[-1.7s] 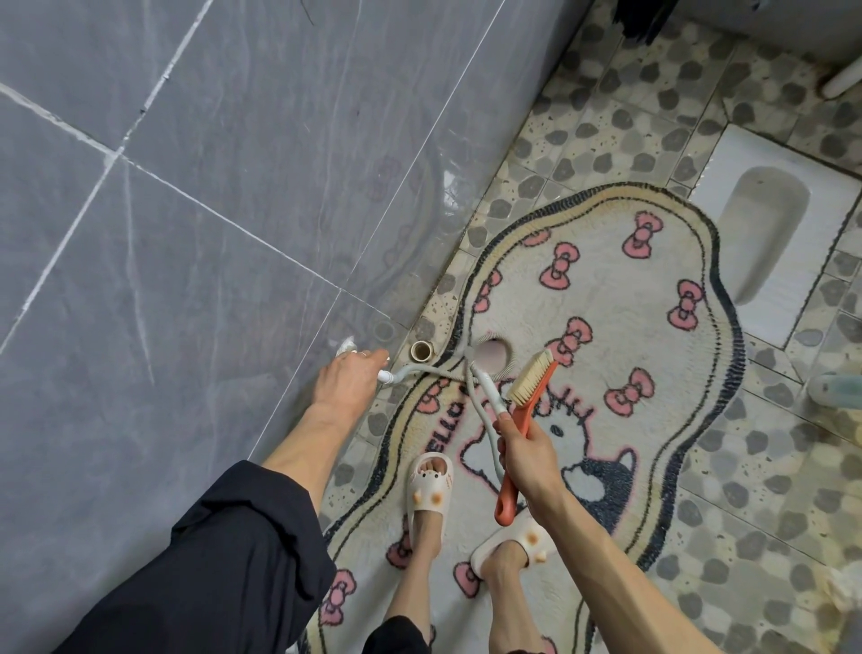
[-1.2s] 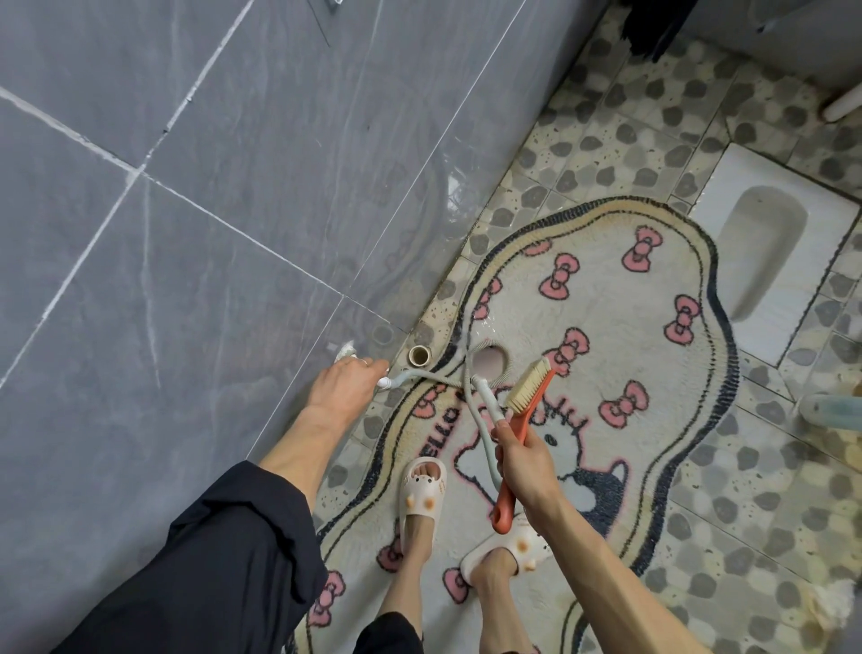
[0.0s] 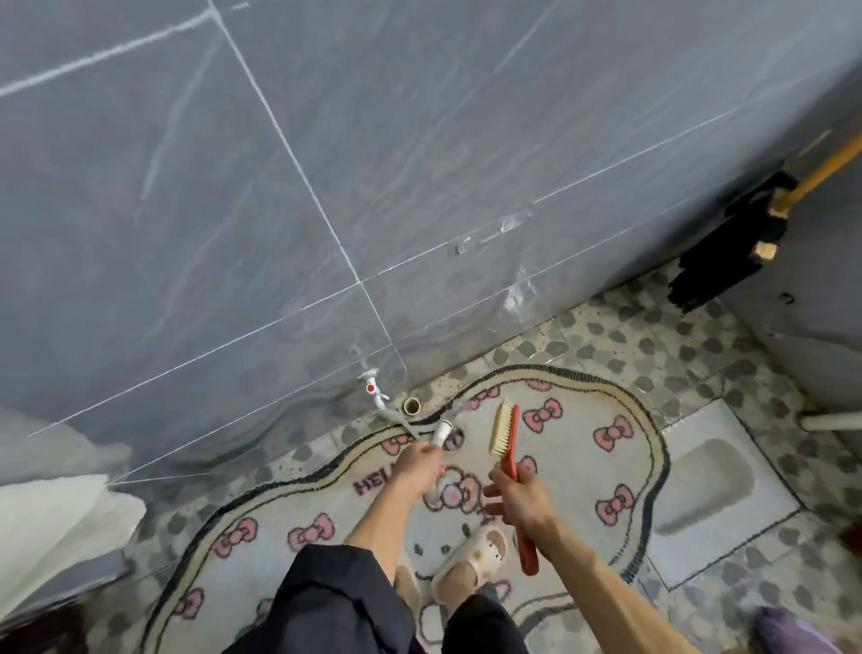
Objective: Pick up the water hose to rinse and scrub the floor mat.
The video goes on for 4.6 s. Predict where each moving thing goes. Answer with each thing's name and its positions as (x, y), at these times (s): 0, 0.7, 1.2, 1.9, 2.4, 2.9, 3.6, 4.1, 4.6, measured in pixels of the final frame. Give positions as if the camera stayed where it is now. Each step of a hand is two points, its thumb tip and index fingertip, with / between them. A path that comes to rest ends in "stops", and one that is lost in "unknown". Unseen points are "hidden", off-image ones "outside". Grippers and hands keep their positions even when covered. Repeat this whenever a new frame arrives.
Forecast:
pale water hose with white nozzle: (440, 433) (323, 569) outside outside outside outside outside outside outside
orange scrub brush: (510, 458) (406, 468) (286, 583) outside outside outside outside outside outside
left hand: (434, 450)/(442, 455) (310, 583)/(319, 596) outside outside outside outside outside outside outside
right hand: (494, 476)/(490, 483) (414, 487)/(424, 497) (295, 600)/(312, 601) outside outside outside outside outside outside

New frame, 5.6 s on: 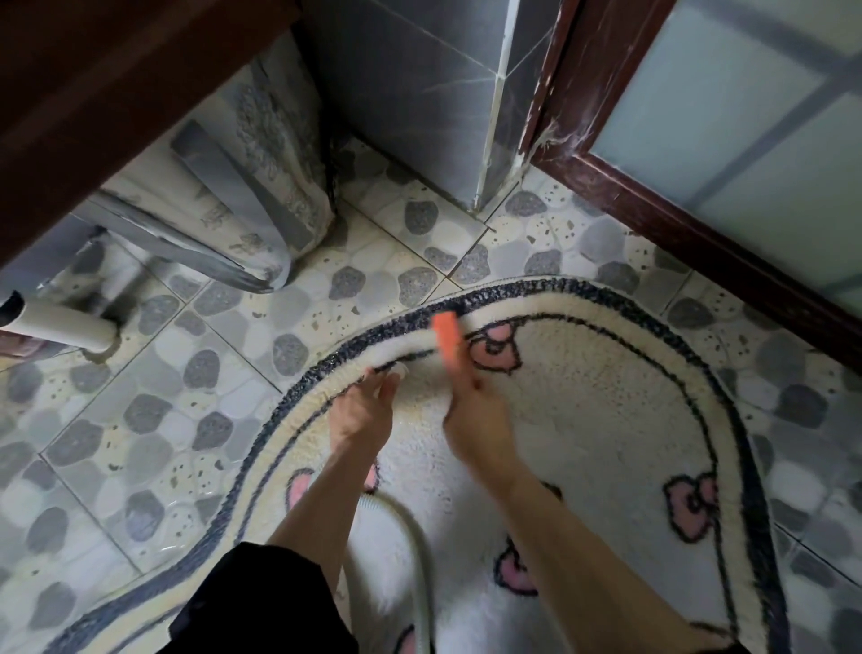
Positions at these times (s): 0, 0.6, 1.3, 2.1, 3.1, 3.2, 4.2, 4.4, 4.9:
pale water hose with white nozzle: (396, 372) (444, 357) (501, 337) (454, 339) (431, 370) (411, 369) (406, 376) (396, 368) (456, 404)
orange scrub brush: (454, 351) (623, 335) (544, 333) (528, 326) (554, 334) (499, 346) (531, 323) (433, 359) (486, 404)
left hand: (397, 370)/(390, 374) (459, 348)/(445, 344) (502, 330)/(483, 332) (451, 329)/(432, 338) (421, 376)/(409, 362) (407, 377)/(393, 366) (396, 383)/(387, 370) (394, 378)/(383, 381) (434, 413)/(443, 380)
right hand: (466, 397)/(463, 336) (612, 384)/(639, 314) (539, 374)/(553, 315) (530, 362)/(534, 311) (558, 379)/(582, 331) (495, 393)/(512, 340) (539, 369)/(555, 322) (457, 409)/(460, 356) (498, 464)/(508, 400)

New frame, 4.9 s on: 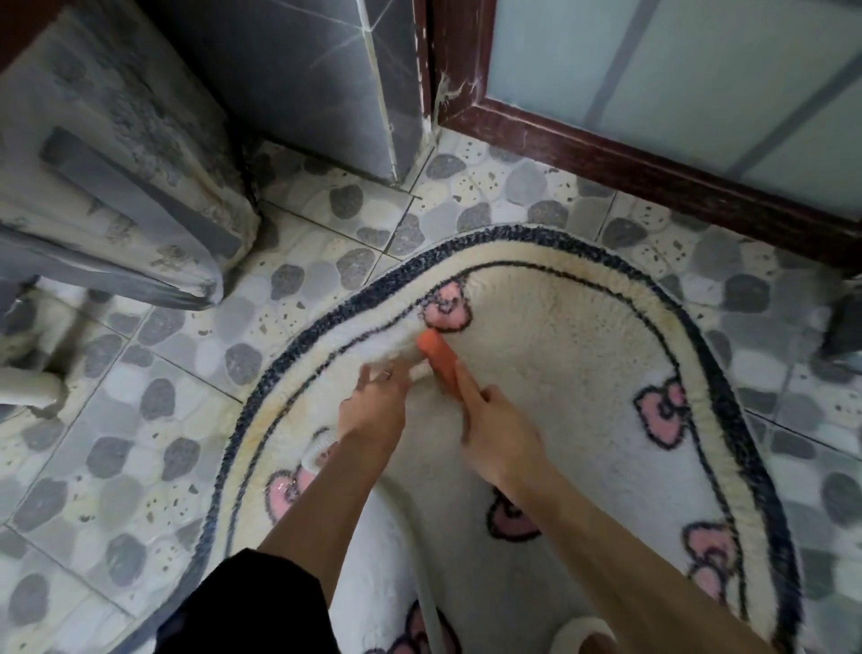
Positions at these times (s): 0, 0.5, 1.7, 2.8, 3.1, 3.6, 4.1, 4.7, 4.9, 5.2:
pale water hose with white nozzle: (416, 371) (389, 367) (514, 302) (468, 312) (467, 312) (469, 311) (469, 311) (471, 311) (472, 291) (462, 275)
orange scrub brush: (443, 361) (467, 337) (615, 295) (645, 310) (531, 289) (565, 291) (623, 293) (651, 319) (572, 290) (576, 287)
left hand: (394, 383)/(399, 350) (366, 378)/(368, 362) (496, 308)/(491, 287) (451, 314)/(461, 290) (457, 313)/(464, 290) (457, 312)/(458, 289) (451, 312)/(462, 286) (452, 313)/(461, 288) (471, 303)/(463, 291) (454, 292)/(444, 286)
right hand: (468, 417)/(464, 353) (494, 379)/(497, 326) (589, 337)/(634, 294) (628, 362)/(666, 306) (535, 335)/(555, 276) (574, 340)/(589, 299) (617, 347)/(641, 284) (627, 362)/(671, 321) (560, 335)/(593, 289) (561, 337)/(598, 282)

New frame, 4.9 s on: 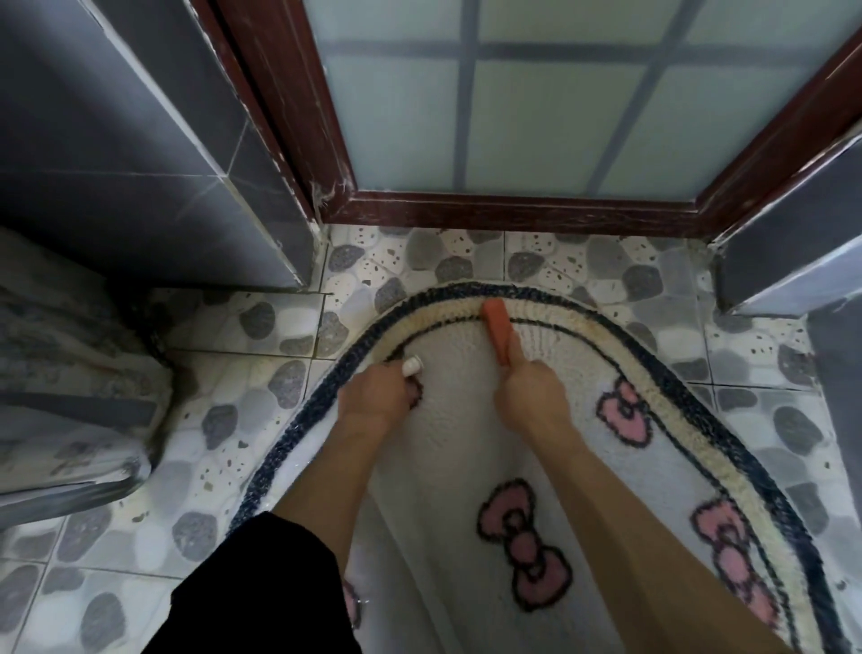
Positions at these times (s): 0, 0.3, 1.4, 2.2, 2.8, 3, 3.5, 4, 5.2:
pale water hose with white nozzle: (411, 365) (395, 355) (366, 386) (336, 403) (477, 365) (552, 353) (549, 356) (539, 357) (601, 425)
orange scrub brush: (500, 332) (502, 329) (442, 328) (376, 362) (586, 338) (679, 387) (654, 368) (658, 377) (784, 514)
left hand: (413, 378)/(402, 367) (393, 374)/(382, 371) (359, 390)/(358, 382) (321, 418)/(319, 403) (465, 371)/(459, 355) (533, 365)/(529, 337) (545, 357)/(532, 340) (528, 361)/(533, 334) (587, 427)/(586, 402)
right hand: (506, 377)/(517, 324) (507, 379)/(518, 318) (463, 364)/(447, 306) (397, 385)/(396, 340) (590, 381)/(606, 332) (674, 425)/(705, 386) (631, 402)/(679, 373) (640, 427)/(682, 387) (793, 576)/(811, 518)

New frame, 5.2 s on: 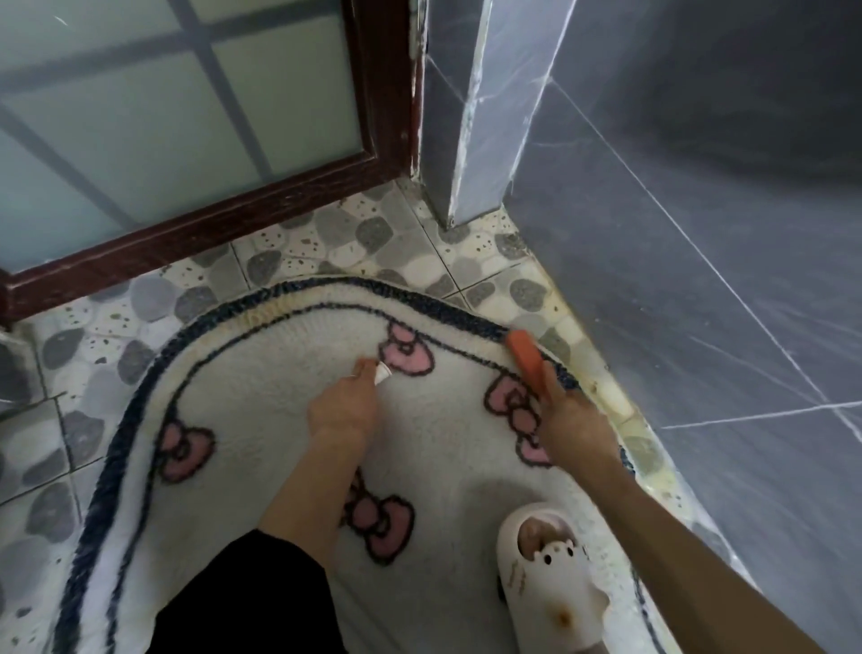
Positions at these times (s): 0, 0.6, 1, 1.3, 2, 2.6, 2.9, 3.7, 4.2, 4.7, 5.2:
pale water hose with white nozzle: (381, 372) (380, 370) (199, 384) (207, 383) (240, 374) (185, 398) (186, 400) (137, 466) (125, 499) (127, 500) (124, 508)
orange scrub brush: (529, 363) (472, 363) (354, 343) (312, 312) (299, 354) (245, 345) (287, 312) (268, 311) (211, 340) (194, 407) (171, 437)
left hand: (367, 381)/(364, 359) (375, 376)/(368, 359) (190, 381)/(186, 376) (200, 374)/(205, 382) (234, 375)/(234, 367) (174, 390)/(178, 388) (173, 393)/(178, 389) (136, 467)/(130, 479) (113, 506)/(101, 514) (115, 509)/(97, 513) (110, 515)/(100, 518)
right hand: (549, 404)/(545, 356) (489, 391)/(492, 349) (375, 372)/(367, 329) (329, 339)/(324, 299) (317, 369)/(312, 332) (264, 372)/(269, 328) (298, 342)/(308, 300) (279, 337)/(287, 298) (230, 375)/(236, 333) (213, 431)/(208, 386) (193, 457)/(191, 421)

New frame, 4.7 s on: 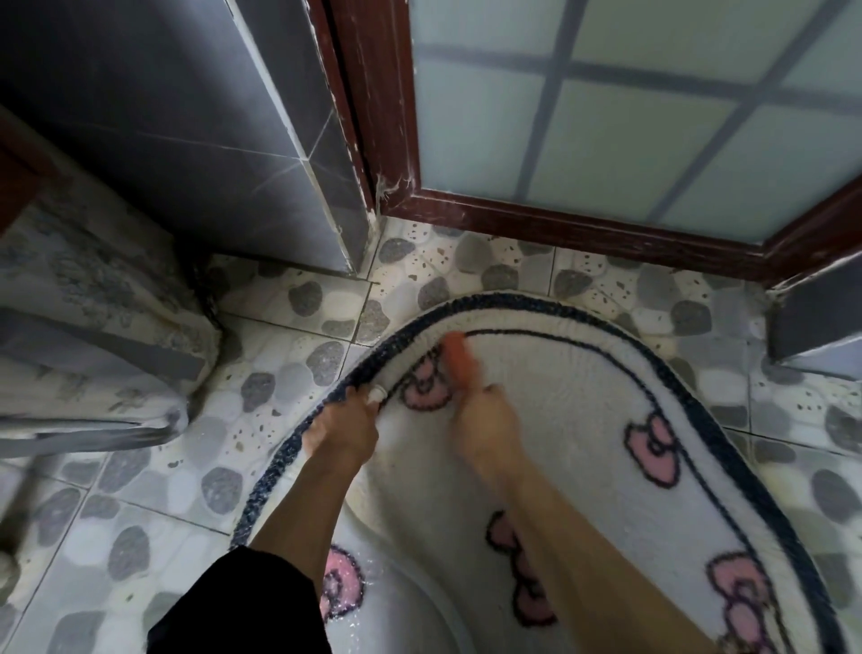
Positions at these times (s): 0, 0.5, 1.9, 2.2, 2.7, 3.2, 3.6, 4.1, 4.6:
pale water hose with white nozzle: (376, 395) (374, 400) (327, 446) (279, 516) (285, 580) (288, 578) (279, 589) (228, 619) outside
orange scrub brush: (461, 364) (433, 375) (387, 463) (375, 469) (332, 497) (327, 478) (335, 466) (314, 475) (223, 626)
left hand: (371, 398)/(351, 387) (369, 401)/(353, 393) (323, 452)/(313, 430) (281, 515)/(272, 505) (287, 592)/(270, 563) (287, 595)/(280, 570) (276, 596)/(275, 576) (225, 617)/(228, 638) outside
right hand: (463, 394)/(478, 355) (440, 403)/(449, 372) (407, 480)/(405, 444) (393, 506)/(395, 465) (383, 530)/(367, 497) (349, 510)/(346, 469) (349, 499)/(357, 455) (330, 528)/(341, 486) (254, 635)/(254, 577)

